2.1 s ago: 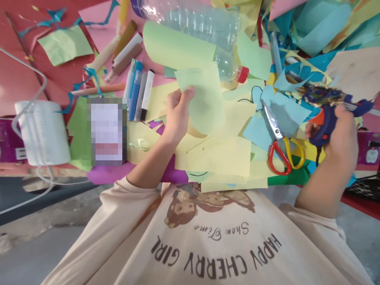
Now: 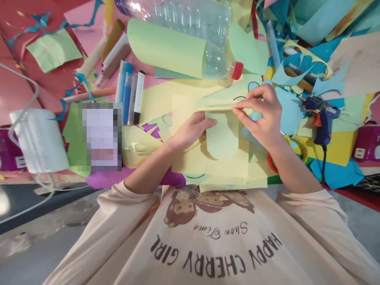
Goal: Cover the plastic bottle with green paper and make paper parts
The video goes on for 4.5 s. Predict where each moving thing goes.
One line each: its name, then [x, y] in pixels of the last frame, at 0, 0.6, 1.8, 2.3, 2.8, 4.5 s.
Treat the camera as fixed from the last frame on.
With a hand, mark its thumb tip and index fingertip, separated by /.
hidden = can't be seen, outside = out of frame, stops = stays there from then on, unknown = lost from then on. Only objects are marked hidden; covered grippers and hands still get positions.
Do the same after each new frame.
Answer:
rounded green paper piece: [220, 129] [222, 134] [220, 138] stops
thin yellow paper strip: [218, 108] [219, 109] [221, 119] stops
right hand: [236, 108]/[230, 106] [236, 109]/[234, 109] [226, 121]/[228, 121] [227, 122]/[229, 123] [227, 121]/[231, 122] [230, 121]/[232, 121]

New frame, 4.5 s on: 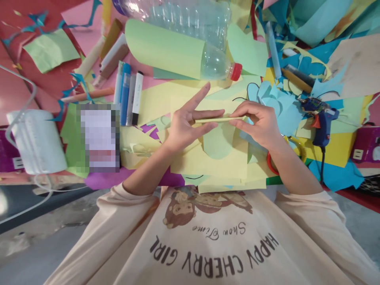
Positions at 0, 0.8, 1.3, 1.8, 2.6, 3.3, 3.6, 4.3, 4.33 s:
rounded green paper piece: [218, 139] [218, 136] [218, 133] [217, 138] [224, 134] [215, 131] stops
thin yellow paper strip: [218, 120] [219, 114] [219, 112] [222, 117] [224, 109] [224, 113] stops
thin yellow paper strip: [191, 149] [191, 149] [191, 149] [191, 149] [191, 149] [191, 149] [194, 146] [213, 130] [212, 127]
right hand: [229, 123]/[230, 122] [232, 116]/[234, 117] [233, 115]/[237, 114] [229, 121]/[225, 117] [235, 112]/[238, 109] [213, 155]/[206, 153] [213, 156]/[209, 154] [229, 127]/[220, 131] [231, 123]/[223, 127]

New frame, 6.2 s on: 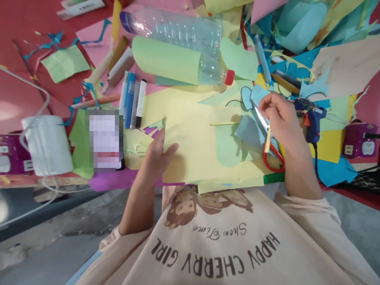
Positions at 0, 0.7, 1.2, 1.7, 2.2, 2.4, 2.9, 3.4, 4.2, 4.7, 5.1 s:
blue hot glue gun: [313, 119] [313, 119] [313, 119] [313, 119] [313, 119] [313, 119] [313, 119] [318, 116] [284, 114] [265, 120] [268, 120]
rounded green paper piece: [240, 60] [240, 60] [238, 65] [243, 79] [240, 95] [229, 92] [207, 104] [189, 105] [218, 124] [213, 138] [213, 137]
thin yellow paper strip: [268, 139] [254, 120] [258, 107] [230, 139] [231, 136] stops
large yellow paper sheet: hidden [180, 130] [180, 129] [181, 120] stops
right hand: [265, 108]/[259, 113] [236, 92]/[228, 88] [242, 75]/[236, 65] [226, 123]/[221, 122] [246, 87]/[243, 91] [249, 98]/[244, 101] [271, 124]/[279, 103] [310, 129]/[317, 125] [272, 128]/[269, 119] [249, 130]/[249, 130] [252, 130]/[249, 133]

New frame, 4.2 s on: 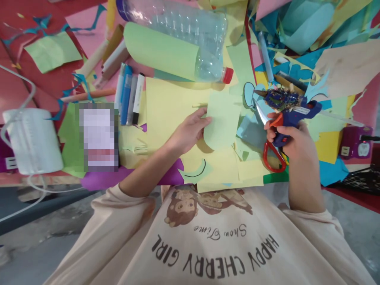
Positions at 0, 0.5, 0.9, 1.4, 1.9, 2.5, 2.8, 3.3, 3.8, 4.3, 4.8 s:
blue hot glue gun: [288, 115] [269, 119] [272, 120] [253, 124] [242, 122] [241, 121] [243, 120] [246, 120] [251, 119] [257, 119] [263, 120]
rounded green paper piece: [221, 123] [216, 138] [215, 136] [218, 135] stops
left hand: [213, 119]/[218, 113] [219, 129]/[211, 120] [215, 128]/[213, 121] [215, 124]/[219, 126] [215, 126]/[219, 125] [216, 125]/[219, 127] [216, 126]/[219, 125] [216, 126]/[220, 126] [216, 125]/[221, 124] stops
right hand: [274, 128]/[272, 119] [252, 130]/[252, 130] [256, 130]/[252, 132] [237, 133]/[241, 138] [229, 130]/[239, 139] [229, 130]/[240, 140] [231, 129]/[240, 139] [234, 129]/[240, 134] [238, 128]/[243, 135] [244, 128]/[249, 135] [247, 127]/[254, 134]

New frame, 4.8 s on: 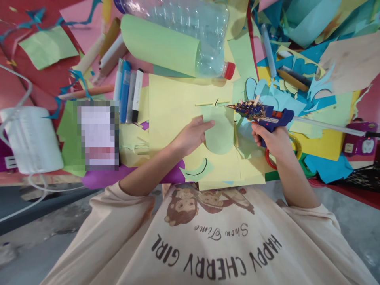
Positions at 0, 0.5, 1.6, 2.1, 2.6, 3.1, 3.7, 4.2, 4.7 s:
blue hot glue gun: [267, 116] [271, 116] [274, 117] [324, 113] [313, 115] stops
rounded green paper piece: [218, 131] [219, 130] [219, 130] [206, 115] [194, 111] [195, 112] [219, 127] [219, 127] [220, 130]
thin yellow paper strip: [236, 136] [236, 136] [236, 136] [236, 136] [236, 136] [238, 120] [233, 79] [234, 86] [218, 103]
left hand: [217, 122]/[222, 119] [216, 122]/[222, 119] [216, 122]/[222, 119] [199, 108]/[205, 107] [186, 102]/[191, 103] [188, 102]/[192, 101] [216, 116]/[218, 118] [216, 116]/[220, 117] [218, 117]/[221, 117]
right hand: [249, 124]/[255, 131] [252, 125]/[258, 131] [255, 126]/[261, 131] [311, 117]/[318, 125] [281, 123]/[281, 125] [241, 130]/[245, 135] [247, 87]/[237, 87] [245, 97]/[237, 91] [232, 106]/[222, 106]

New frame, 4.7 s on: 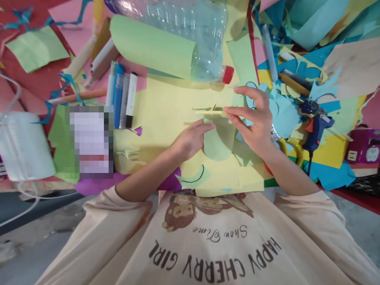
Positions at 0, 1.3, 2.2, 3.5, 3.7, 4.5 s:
thin yellow paper strip: [215, 112] [219, 114] [215, 122] [219, 119] [220, 119] [221, 116]
left hand: [216, 124]/[219, 124] [214, 124]/[220, 123] [216, 127]/[214, 120] [213, 122]/[209, 118] [215, 124]/[208, 116] [209, 122]/[198, 97]
right hand: [230, 113]/[221, 112] [229, 115]/[233, 100] [224, 129]/[226, 122] [228, 122]/[231, 116] [229, 122]/[232, 106] [231, 120]/[234, 102]

